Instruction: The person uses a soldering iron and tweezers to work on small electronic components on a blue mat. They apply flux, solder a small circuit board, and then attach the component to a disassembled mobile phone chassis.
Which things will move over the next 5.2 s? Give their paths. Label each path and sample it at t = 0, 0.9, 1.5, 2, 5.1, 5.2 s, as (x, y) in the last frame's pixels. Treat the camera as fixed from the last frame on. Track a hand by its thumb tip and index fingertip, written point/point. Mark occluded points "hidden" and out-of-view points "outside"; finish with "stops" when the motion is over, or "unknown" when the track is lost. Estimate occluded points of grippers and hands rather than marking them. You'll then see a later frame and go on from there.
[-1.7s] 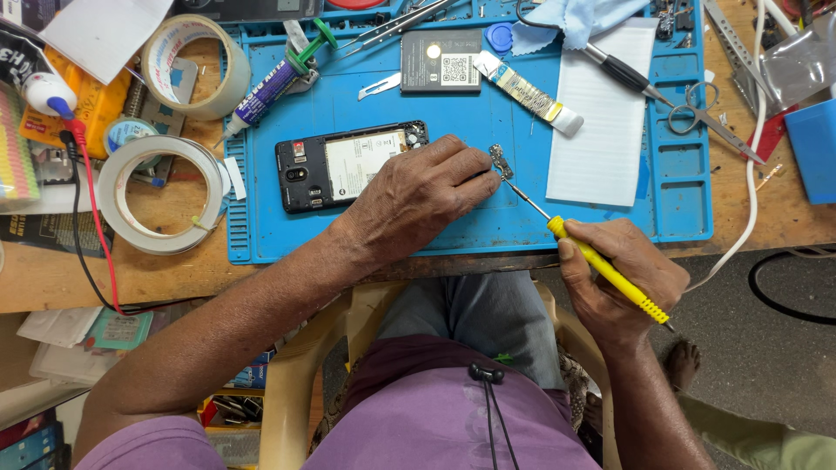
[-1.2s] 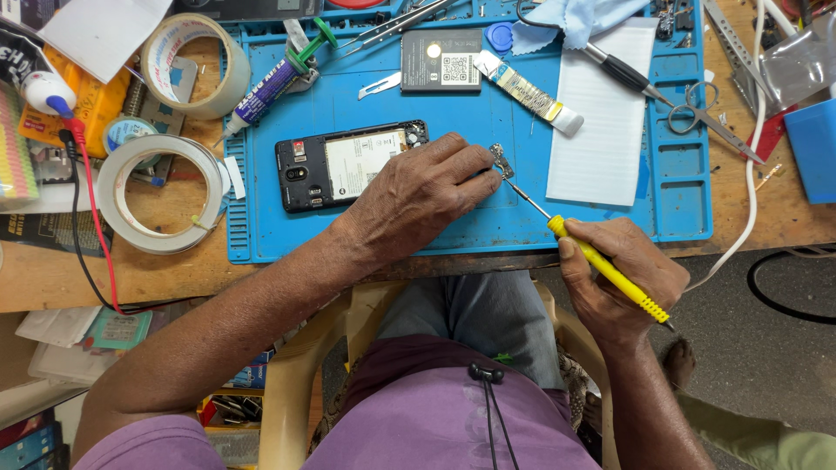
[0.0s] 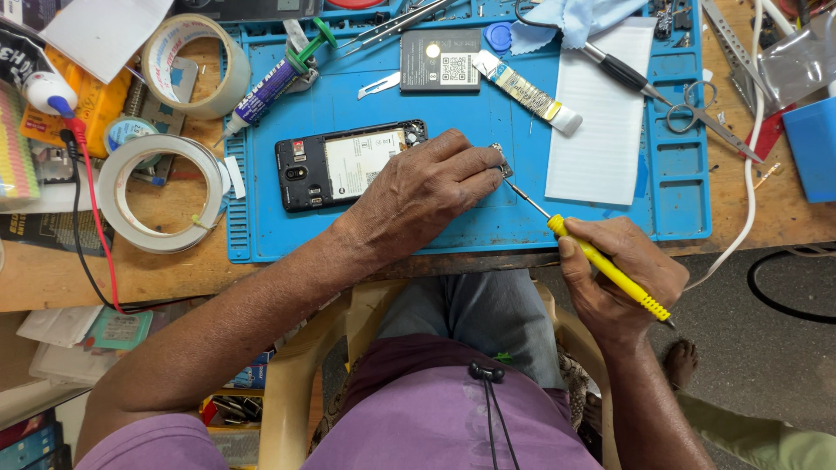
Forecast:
yellow soldering iron: (592, 253) (592, 253) (625, 255) hidden hidden hidden
small circuit board with wired component: (503, 162) (504, 161) (500, 160) hidden (484, 163) (485, 164)
left hand: (476, 187)/(495, 172) (476, 186)/(495, 172) (470, 182)/(488, 172) (440, 187)/(454, 165) (478, 131)/(501, 130) (477, 143)/(495, 145)
right hand: (565, 233)/(575, 217) (565, 233)/(577, 217) (606, 239)/(610, 226) outside unknown

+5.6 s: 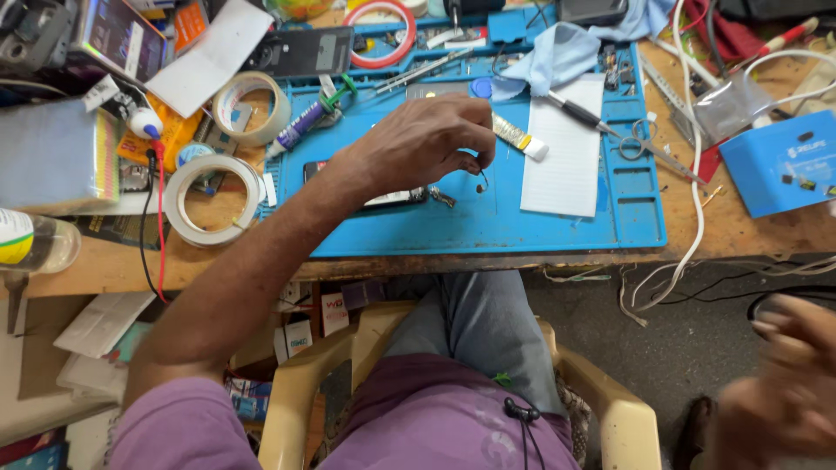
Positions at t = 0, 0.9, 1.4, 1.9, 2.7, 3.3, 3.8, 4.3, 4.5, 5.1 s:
small circuit board with wired component: (478, 168) (429, 193) (431, 156) (424, 154) (435, 148) (435, 155) (413, 165) (418, 171) (419, 169) (428, 166)
left hand: (480, 172)/(478, 167) (416, 198)/(415, 209) (413, 176)/(416, 163) (410, 150)/(418, 139) (405, 153)/(409, 133) (414, 168)/(419, 147) (409, 166)/(411, 156) (399, 203)/(396, 188) (389, 185)/(386, 171) (404, 200)/(390, 192)
right hand: (749, 307)/(760, 300) (438, 183)/(434, 177) (435, 145)/(435, 144) (438, 161)/(438, 144) (446, 160)/(448, 140) (444, 159)/(443, 135) (418, 171)/(418, 156) (416, 158)/(415, 144) (419, 157)/(417, 145) (427, 156)/(427, 147)

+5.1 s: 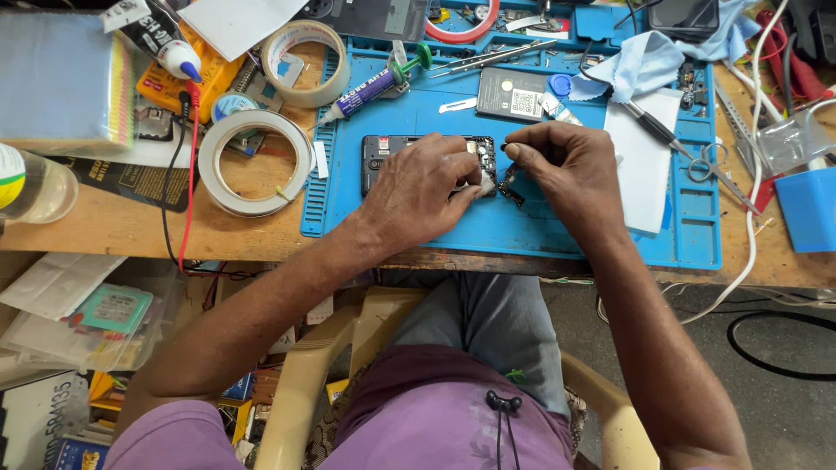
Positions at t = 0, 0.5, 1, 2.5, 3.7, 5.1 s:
small circuit board with wired component: (509, 162) (553, 164) (492, 155) (478, 149) (488, 156) (492, 146)
left hand: (482, 194)/(468, 184) (444, 176)/(443, 164) (476, 187)/(475, 158) (455, 154)/(464, 144) (449, 154)/(473, 152) (447, 157)/(477, 152)
right hand: (510, 151)/(509, 141) (551, 157)/(552, 147) (498, 149)/(495, 140) (482, 153)/(488, 150) (493, 156)/(507, 123) (504, 159)/(511, 125)

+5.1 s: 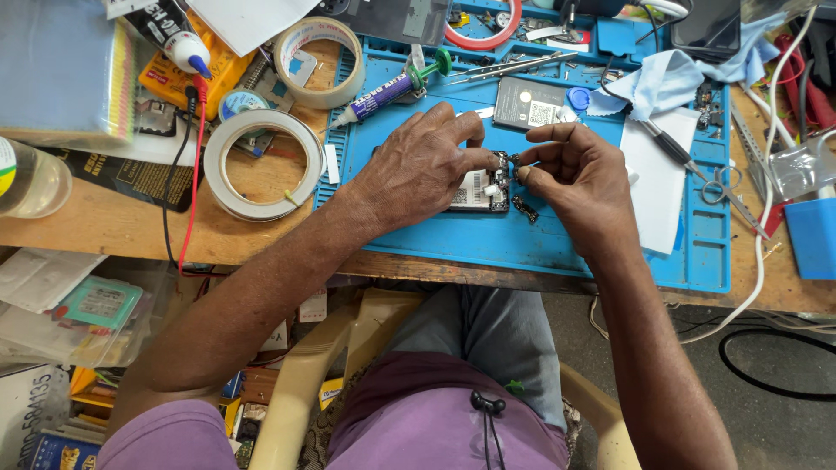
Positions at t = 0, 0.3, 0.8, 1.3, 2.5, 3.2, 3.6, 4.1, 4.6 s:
small circuit board with wired component: (511, 161) (510, 160) (510, 158) (505, 160) (508, 149) (496, 156) stops
left hand: (464, 168)/(495, 165) (463, 171)/(493, 166) (467, 168)/(493, 162) (470, 161)/(487, 153) (512, 145)/(500, 149) (485, 143)/(475, 140) (478, 145)/(473, 135) (465, 156)/(481, 151) (459, 157)/(479, 153)
right hand: (522, 174)/(531, 139) (523, 165)/(529, 131) (519, 161)/(524, 129) (519, 162)/(522, 129) (522, 155)/(527, 135) (500, 159)/(498, 142) (497, 162)/(491, 138) (501, 159)/(509, 116) (501, 164)/(514, 107)

